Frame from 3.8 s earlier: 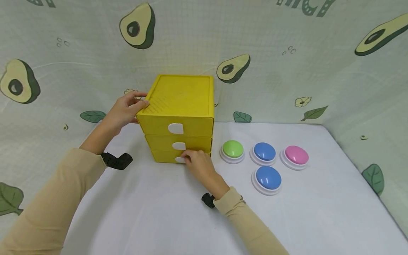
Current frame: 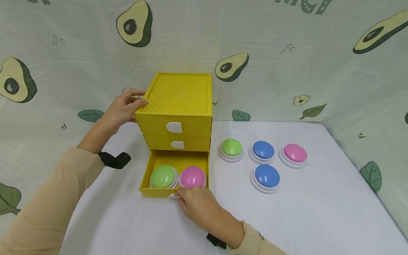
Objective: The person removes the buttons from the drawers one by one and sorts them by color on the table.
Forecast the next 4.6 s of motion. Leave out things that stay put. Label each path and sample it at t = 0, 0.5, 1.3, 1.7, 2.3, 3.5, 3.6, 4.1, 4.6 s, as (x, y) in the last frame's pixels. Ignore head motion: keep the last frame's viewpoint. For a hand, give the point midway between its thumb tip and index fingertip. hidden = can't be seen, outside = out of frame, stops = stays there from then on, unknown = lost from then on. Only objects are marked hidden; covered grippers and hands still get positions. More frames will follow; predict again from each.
green button with white base: (164, 178) (164, 178) (162, 179) (162, 178) (162, 179) (166, 169) (168, 168) (189, 167) (210, 167)
right hand: (177, 200) (172, 183) (161, 180) (159, 182) (158, 183) (162, 174) (164, 173) (186, 173) (209, 172)

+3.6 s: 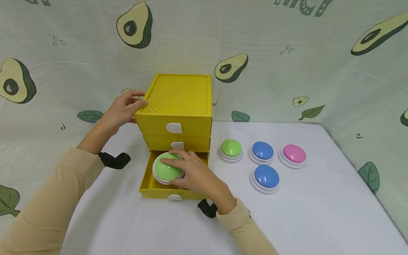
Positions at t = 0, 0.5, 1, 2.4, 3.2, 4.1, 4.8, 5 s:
green button with white base: (168, 169) (189, 167) (210, 167) (230, 174) stops
right hand: (164, 174) (186, 174) (209, 173) (229, 177) (231, 177) (231, 176) (212, 174) (201, 178)

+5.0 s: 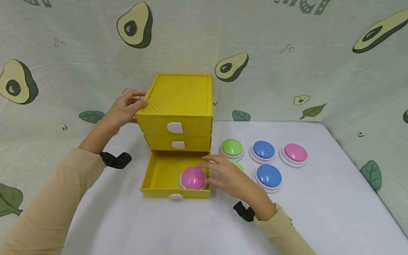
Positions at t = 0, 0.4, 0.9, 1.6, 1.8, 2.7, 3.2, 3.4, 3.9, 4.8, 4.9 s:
pink button with white base: (193, 178) (192, 179) (192, 179) (191, 178) (191, 175) (206, 163) (238, 164) (251, 165) (277, 168) (301, 177) (302, 178)
right hand: (202, 177) (190, 183) (189, 188) (187, 185) (187, 181) (202, 168) (237, 167) (250, 167) (277, 171) (302, 177) (302, 178)

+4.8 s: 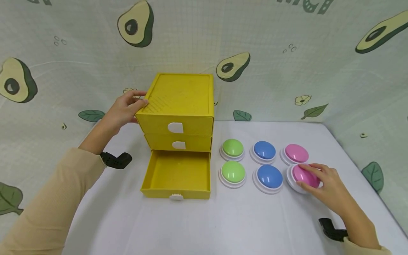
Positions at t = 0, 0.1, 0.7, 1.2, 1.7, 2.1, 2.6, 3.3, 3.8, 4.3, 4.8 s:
right hand: (304, 178) (303, 179) (302, 180) (303, 180) (302, 179) (301, 178) (276, 179) (210, 203) (183, 205) (176, 201) (178, 198)

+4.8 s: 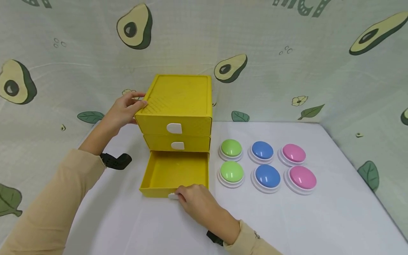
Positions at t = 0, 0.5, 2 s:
yellow drawer with white handle: (177, 175) (177, 171) (178, 158)
right hand: (177, 197) (177, 189) (182, 159)

